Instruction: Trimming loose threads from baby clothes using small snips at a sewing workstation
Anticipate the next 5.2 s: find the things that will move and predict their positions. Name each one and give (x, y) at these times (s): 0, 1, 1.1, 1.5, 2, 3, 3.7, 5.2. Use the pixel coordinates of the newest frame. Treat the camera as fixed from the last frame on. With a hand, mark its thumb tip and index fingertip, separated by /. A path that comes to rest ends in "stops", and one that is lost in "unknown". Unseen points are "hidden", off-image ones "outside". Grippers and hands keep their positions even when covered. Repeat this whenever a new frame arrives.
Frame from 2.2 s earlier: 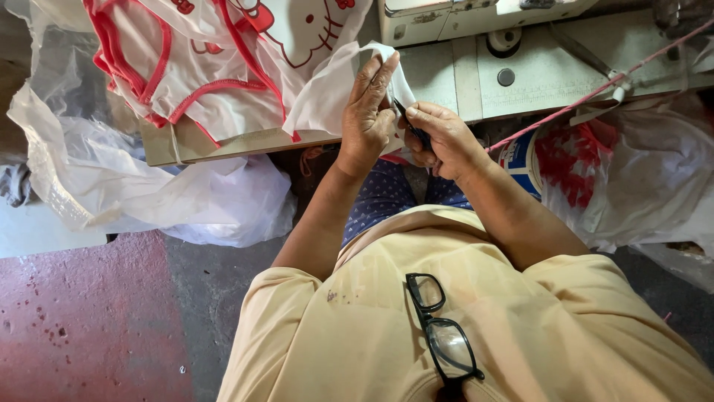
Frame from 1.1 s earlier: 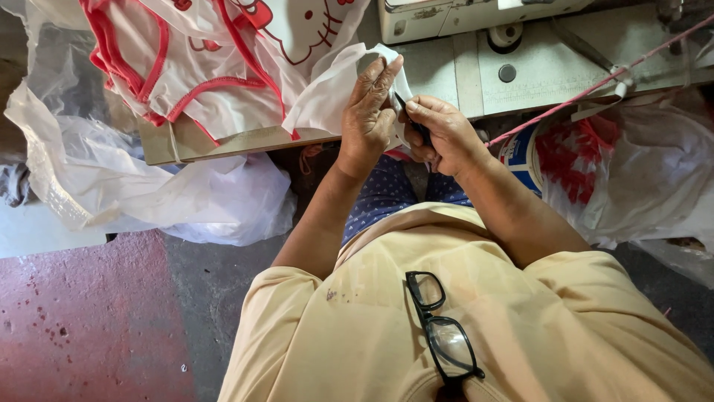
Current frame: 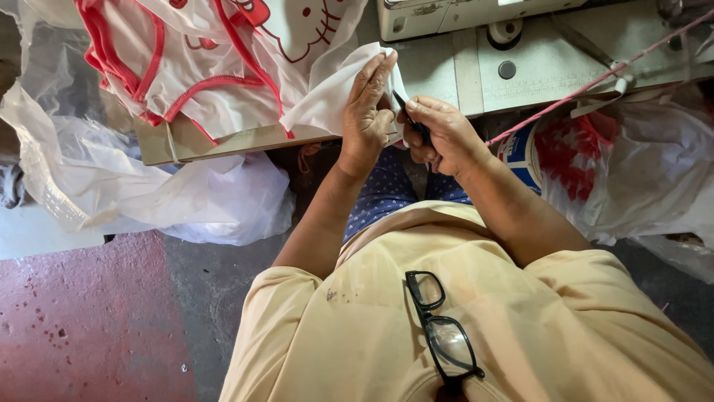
small black thread snips: (411, 116) (412, 106) (412, 105) (413, 107) (411, 107) (527, 14) (518, 26) (538, 40)
white Hello Kitty baby garment: (388, 98) (389, 99) (389, 98) (389, 97) (387, 98) (471, 39) (470, 67) (474, 70)
left hand: (386, 114)/(391, 59) (382, 118)/(393, 65) (388, 118)/(382, 57) (385, 122)/(377, 62) (385, 121)/(375, 65) (375, 66)/(390, 64) (412, 99)/(421, 61) (367, 92)/(359, 63)
right hand: (407, 101)/(403, 121) (410, 91)/(402, 109) (411, 87)/(408, 104) (412, 90)/(404, 110) (410, 91)/(402, 113) (514, 4)/(510, 29) (509, 49)/(493, 46) (534, 46)/(533, 44)

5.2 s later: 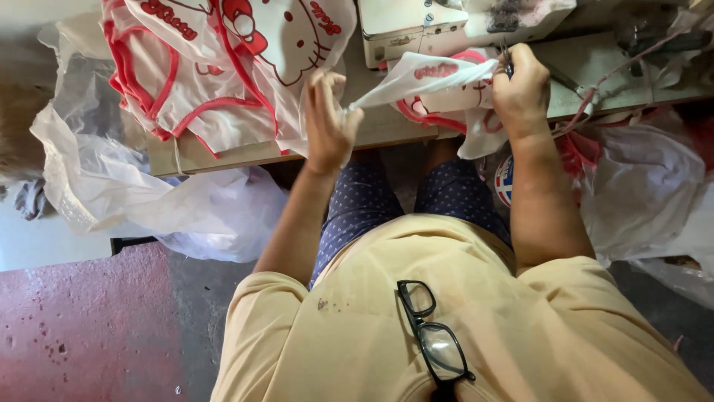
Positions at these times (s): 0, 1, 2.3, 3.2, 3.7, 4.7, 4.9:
small black thread snips: (508, 64) (470, 60) (431, 104) (424, 91) stops
white Hello Kitty baby garment: (448, 89) (433, 94) (450, 94) stops
left hand: (351, 109)/(342, 83) (376, 86)/(387, 74) (401, 84)/(394, 95) (397, 100)/(397, 96) (399, 102)/(398, 100) (398, 108)/(389, 107) (395, 113)/(405, 113)
right hand: (505, 69)/(504, 67) (466, 50)/(455, 51) (417, 111)/(421, 91) (419, 96)/(421, 75) (420, 96)/(421, 77) (413, 93)/(415, 78) (414, 93)/(420, 74)

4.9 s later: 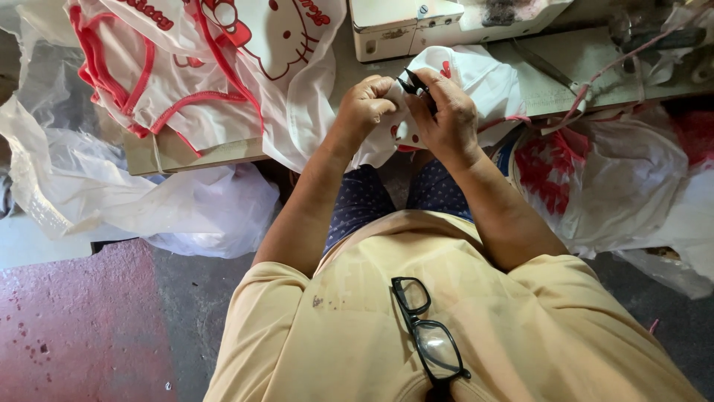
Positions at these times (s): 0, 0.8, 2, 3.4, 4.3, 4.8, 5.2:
small black thread snips: (416, 87) (417, 91) (416, 97) (490, 107) (449, 49) (447, 57) (409, 97)
white Hello Kitty baby garment: (446, 92) (446, 92) (447, 92) (439, 104) (423, 109) (422, 102) (440, 91)
left hand: (389, 113)/(399, 113) (392, 111)/(403, 104) (392, 96)/(388, 107) (390, 100)/(389, 110) (377, 99)/(370, 110) (373, 88)/(378, 104) (375, 91)/(378, 105)
right hand: (409, 93)/(415, 73) (408, 99)/(410, 85) (410, 102)/(414, 92) (477, 99)/(506, 79) (442, 51)/(452, 49) (437, 64)/(447, 41) (399, 106)/(407, 84)

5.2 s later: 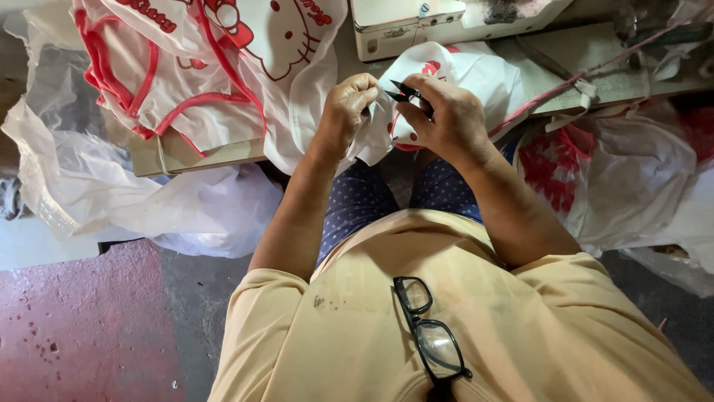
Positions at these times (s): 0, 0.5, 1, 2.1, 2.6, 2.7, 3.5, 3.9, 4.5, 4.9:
small black thread snips: (409, 96) (409, 96) (413, 92) (507, 42) (406, 101) (406, 97) (401, 104) (398, 106) (402, 107) (406, 111)
left hand: (376, 91)/(378, 105) (379, 95)/(381, 106) (382, 97)/(383, 110) (376, 103)/(387, 113) (372, 107)/(366, 119) (370, 103)/(372, 120) (371, 102)/(375, 117) (375, 112)/(390, 110) (376, 102)/(372, 116) (378, 111)/(388, 114)
right hand: (400, 105)/(407, 84) (401, 103)/(407, 90) (397, 102)/(402, 83) (495, 21)/(495, 31) (388, 104)/(401, 107) (390, 100)/(401, 106) (396, 111)/(398, 95) (390, 115)/(390, 100) (398, 114)/(400, 101) (398, 118)/(401, 110)

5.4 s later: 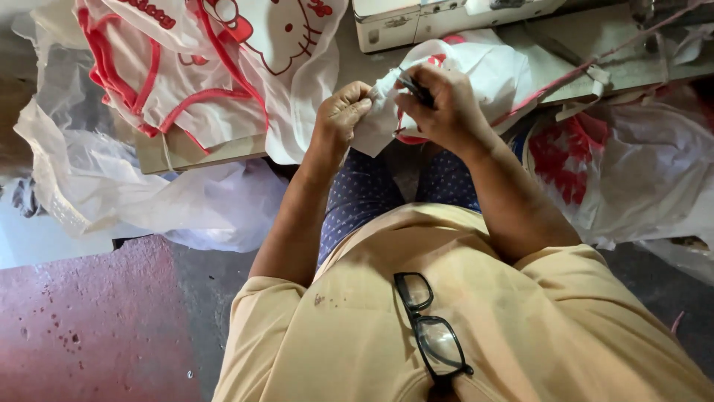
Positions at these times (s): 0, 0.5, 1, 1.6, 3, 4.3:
small black thread snips: (415, 88) (414, 99) (407, 100) (440, 45) (334, 122) (441, 51)
white Hello Kitty baby garment: (448, 82) (450, 82) (445, 84) (421, 103) (417, 100) (411, 105)
left hand: (368, 103)/(374, 110) (375, 111)/(373, 123) (366, 110)/(373, 118) (321, 148)/(338, 135) (316, 139)/(317, 147) (361, 110)/(369, 97)
right hand: (396, 94)/(399, 96) (396, 109)/(396, 121) (401, 123)/(411, 129) (420, 50)/(426, 57) (337, 126)/(336, 124) (417, 69)/(422, 66)

